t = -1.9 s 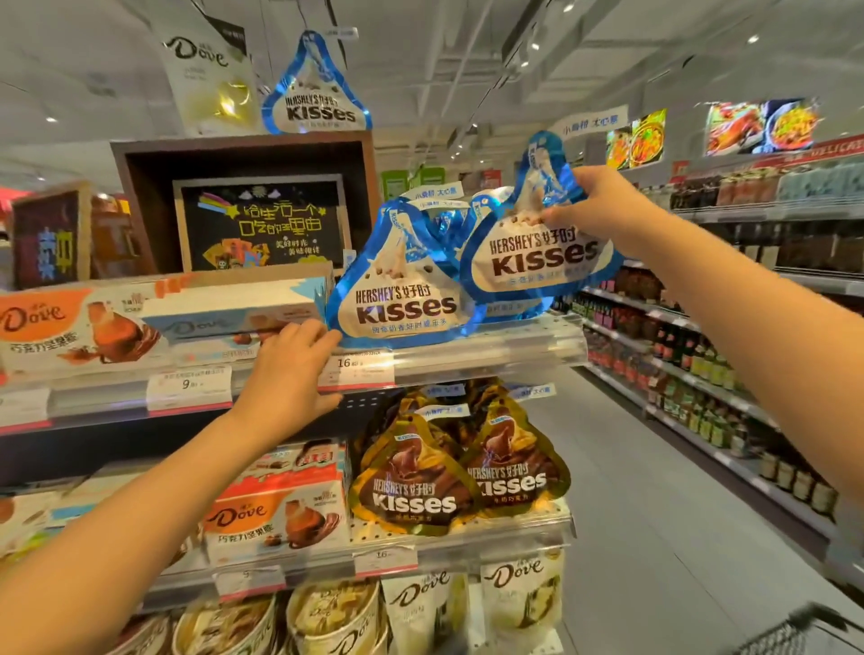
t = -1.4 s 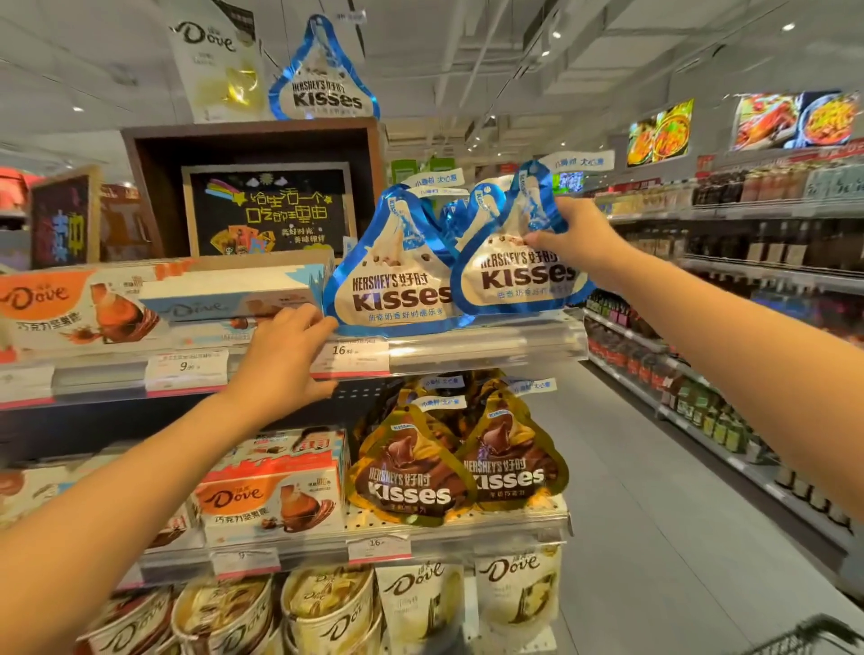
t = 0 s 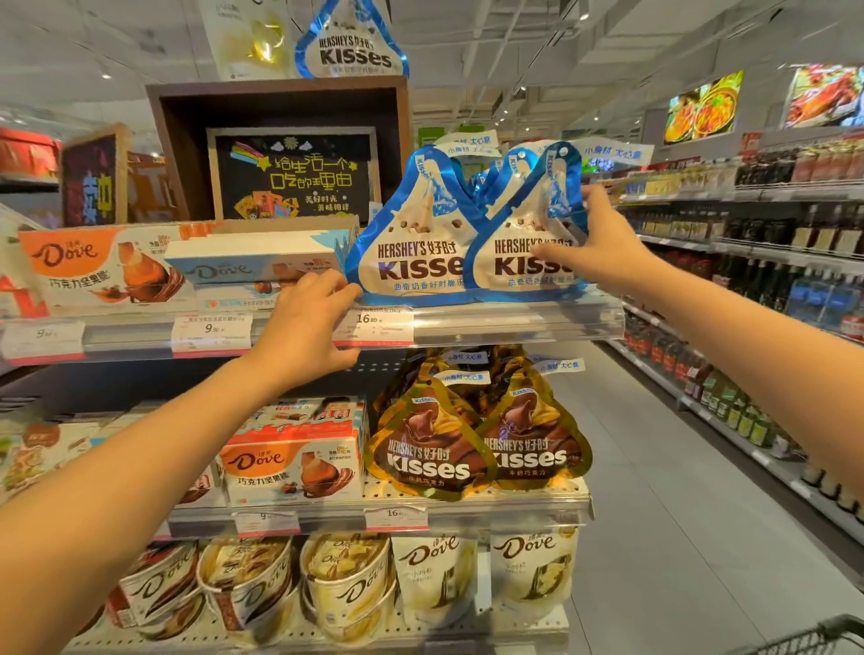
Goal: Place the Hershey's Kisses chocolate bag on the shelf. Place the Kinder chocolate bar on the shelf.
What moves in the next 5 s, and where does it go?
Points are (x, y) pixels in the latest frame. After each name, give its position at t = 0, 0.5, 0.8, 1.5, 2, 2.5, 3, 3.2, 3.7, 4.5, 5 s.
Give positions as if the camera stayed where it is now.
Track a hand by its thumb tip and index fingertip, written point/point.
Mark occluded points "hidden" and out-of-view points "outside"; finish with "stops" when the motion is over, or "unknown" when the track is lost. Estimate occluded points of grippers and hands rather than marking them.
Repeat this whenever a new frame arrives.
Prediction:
blue Hershey's Kisses bag: (532, 240) (554, 238) (554, 238) (554, 238) hidden hidden hidden hidden hidden hidden hidden
Kinder chocolate bar box: hidden (188, 472) (188, 472) (198, 465) (202, 465) (188, 439) (30, 454) (17, 446) outside outside outside
Kinder chocolate bar box: (297, 420) (297, 420) (297, 420) (293, 418) (293, 418) (265, 394) (75, 415) outside outside outside outside
cow-print milk chocolate box: hidden hidden hidden hidden hidden hidden hidden hidden (4, 456) (50, 462) (46, 462)
left hand: (364, 348)/(362, 285) (331, 361)/(337, 299) (180, 394)/(195, 371) (148, 462)/(154, 441) (154, 463)/(178, 431) (121, 443)/(134, 428) outside outside outside outside outside
right hand: (531, 248)/(563, 198) (463, 243)/(476, 216) (267, 356)/(282, 359) (294, 451)/(321, 391) (278, 451)/(324, 396) (240, 432)/(284, 367) (47, 418)/(106, 396) outside (13, 420)/(35, 429) (44, 459)/(69, 421) (36, 463)/(69, 424)

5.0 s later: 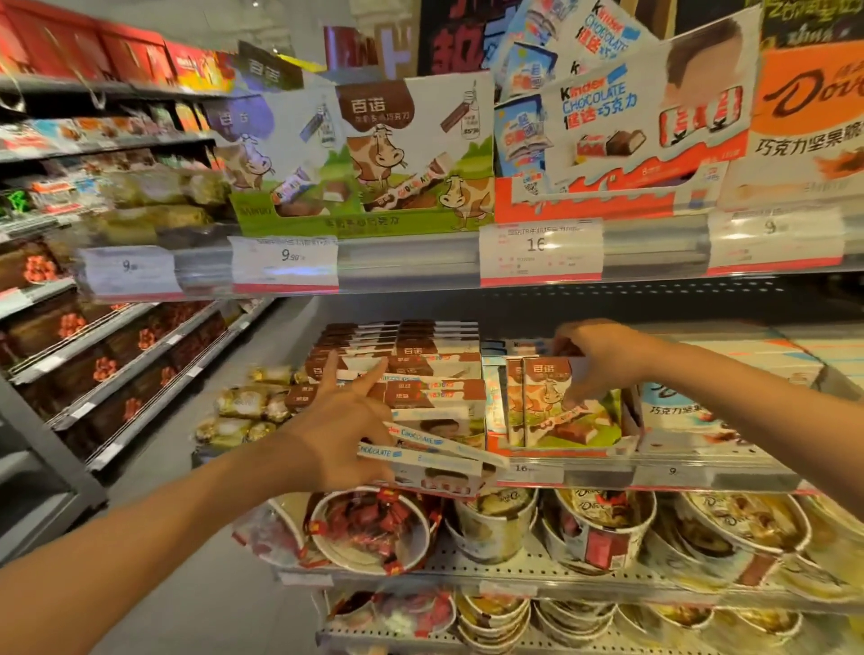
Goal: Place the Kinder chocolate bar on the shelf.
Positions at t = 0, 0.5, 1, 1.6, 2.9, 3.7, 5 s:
Kinder chocolate bar box: (419, 471) (396, 486) (392, 492) (407, 463) (602, 397) (567, 390) (559, 405)
Kinder chocolate bar box: (443, 446) (424, 462) (427, 468) (432, 425) hidden hidden hidden
cow-print milk chocolate box: (570, 401) (539, 337) (445, 333) (424, 346) stops
left hand: (400, 469)/(392, 461) (377, 479)/(376, 470) (378, 483)/(375, 473) (398, 467)/(393, 457) (524, 381)/(555, 336) (522, 363)/(528, 359) (392, 416)/(380, 386)
right hand: (556, 402)/(546, 355) (544, 332)/(536, 268) (424, 337)/(434, 320) (418, 335)/(408, 295) (636, 382)/(631, 377) (596, 377)/(592, 373) (555, 420)/(545, 361)

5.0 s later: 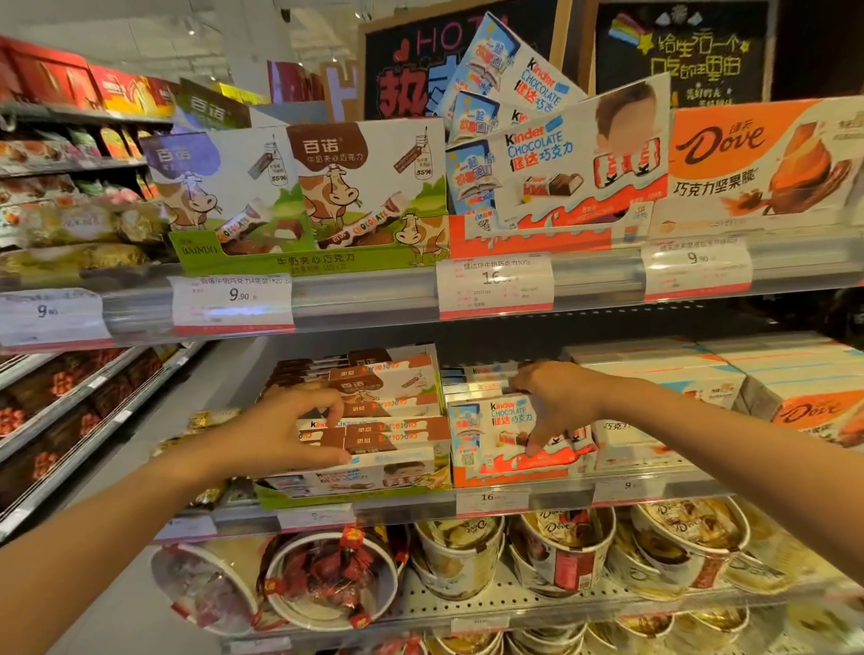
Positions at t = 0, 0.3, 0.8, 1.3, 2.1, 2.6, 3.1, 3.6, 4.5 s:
Kinder chocolate bar box: (520, 431) (504, 418) (508, 410) (521, 451) (518, 437) (515, 433) (504, 427) (504, 427) hidden
Kinder chocolate bar box: (371, 475) (371, 475) (371, 475) (371, 475) (371, 475) (371, 475) (371, 475) (337, 471) (511, 434)
orange Kinder display tray: (524, 470) (507, 446) (512, 444) (523, 488) (521, 475) (521, 470) stops
left hand: (353, 457)/(338, 425) (353, 453)/(333, 429) (350, 457)/(330, 426) (355, 457)/(329, 429) (350, 455)/(329, 426) (352, 459)/(325, 427) (357, 438)/(337, 415) (358, 447)/(351, 394) (365, 450)/(377, 399)
right hand: (517, 446)/(503, 386) (509, 431)/(503, 382) (505, 428)/(488, 373) (515, 460)/(493, 431) (502, 434)/(488, 415) (500, 432)/(499, 395) (451, 393)/(441, 349) (400, 479)/(401, 451) (535, 394)/(524, 393)

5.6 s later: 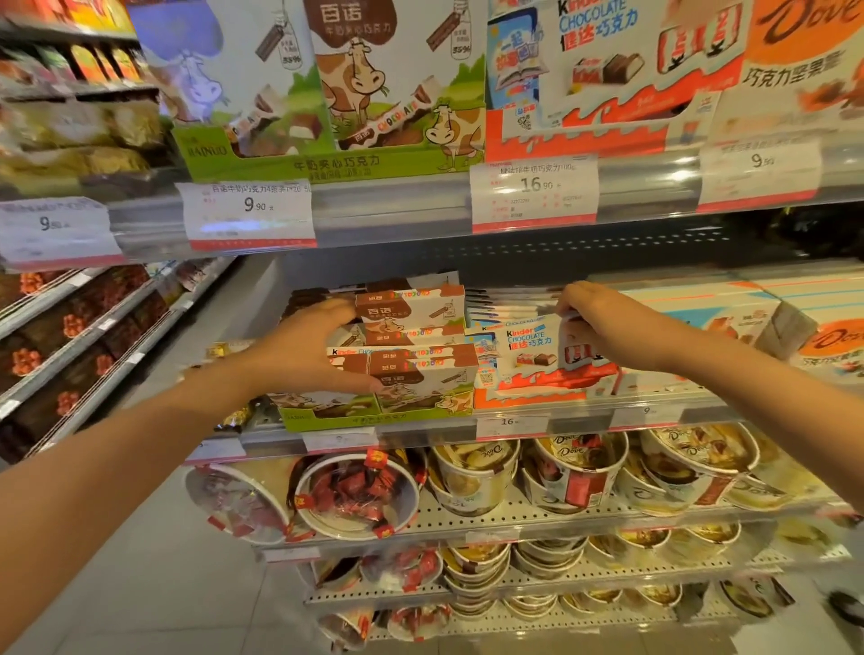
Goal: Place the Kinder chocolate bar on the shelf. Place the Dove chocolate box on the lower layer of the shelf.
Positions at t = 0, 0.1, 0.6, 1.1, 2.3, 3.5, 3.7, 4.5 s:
Kinder chocolate bar box: (543, 351) (541, 351) (529, 361) (496, 387) (496, 387) hidden hidden hidden
Kinder chocolate bar box: hidden hidden hidden hidden (456, 304) (529, 359) (525, 359) (538, 366)
left hand: (388, 389)/(383, 315) (390, 387)/(386, 316) (384, 386)/(388, 312) (349, 400)/(371, 293) (360, 387)/(388, 295) (516, 359)/(497, 334) (515, 355)/(491, 343) (656, 335)/(648, 299)
right hand: (567, 322)/(556, 309) (565, 324)/(555, 315) (567, 338)/(554, 318) (404, 330)/(401, 323) (499, 273)/(490, 255) (562, 324)/(552, 313) (566, 338)/(549, 311) (749, 281)/(726, 282)

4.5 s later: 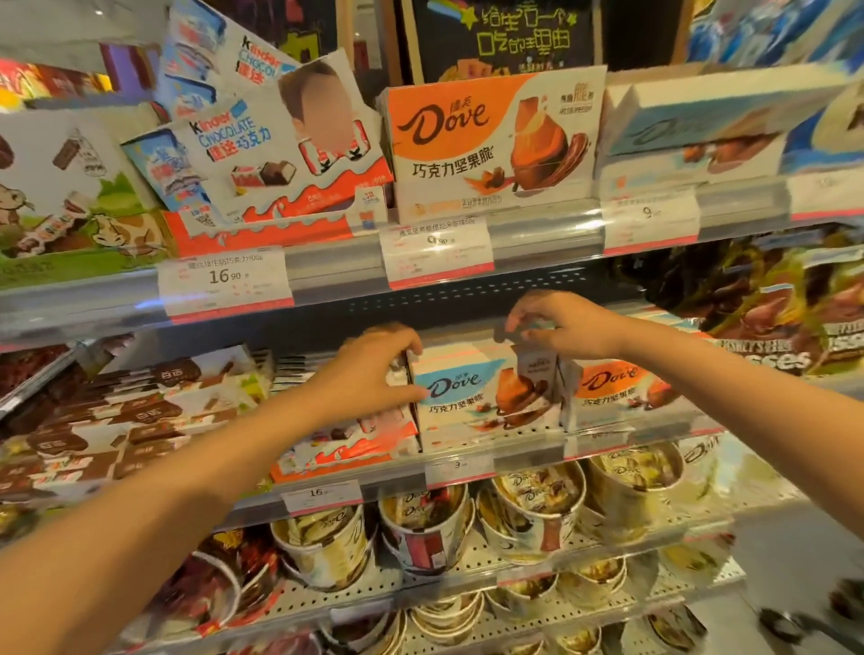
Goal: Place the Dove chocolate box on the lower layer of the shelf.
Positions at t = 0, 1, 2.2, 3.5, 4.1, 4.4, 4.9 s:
orange Dove chocolate box: (632, 385) (640, 381) (493, 388) (503, 394) (492, 397) (498, 399) (490, 399)
blue Dove chocolate box: (486, 392) (486, 392) hidden (489, 341) (552, 301) (635, 295) (662, 330)
left hand: (429, 393)/(425, 358) (477, 366)/(466, 355) (455, 404)/(446, 357) (442, 391)/(430, 374) (467, 385)/(449, 352) (526, 374)/(532, 324) (546, 382)/(555, 328)
right hand: (520, 332)/(506, 334) (625, 382)/(604, 365) (474, 380)/(455, 351) (491, 330)/(497, 322) (580, 297)/(554, 274) (650, 274)/(628, 251) (671, 324)/(650, 304)

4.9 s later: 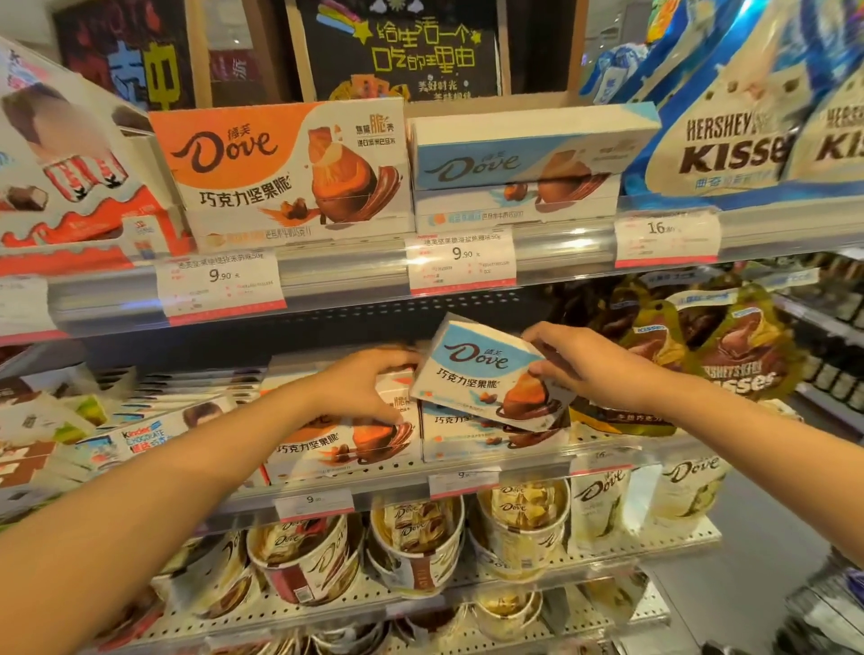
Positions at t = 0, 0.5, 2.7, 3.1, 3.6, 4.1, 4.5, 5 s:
orange Dove chocolate box: (344, 432) (347, 431) (342, 429) (342, 419) (343, 430) (339, 459) (335, 429) (350, 427)
blue Dove chocolate box: (495, 374) (503, 371) (456, 406) stops
orange Dove chocolate box: hidden hidden (464, 355) (470, 333) (368, 370) (330, 409) (332, 381) (349, 381)
left hand: (407, 417)/(429, 359) (409, 414)/(431, 355) (301, 422)/(299, 395) (303, 408)/(295, 387) (289, 411)/(297, 367) (281, 400)/(291, 379) (288, 392)/(307, 369) (299, 422)/(315, 372)
right hand: (526, 364)/(512, 341) (541, 359)/(529, 341) (481, 347)/(492, 353) (491, 305)/(490, 300) (410, 345)/(403, 306) (353, 394)/(343, 370) (371, 418)/(328, 394) (374, 353)/(378, 354)

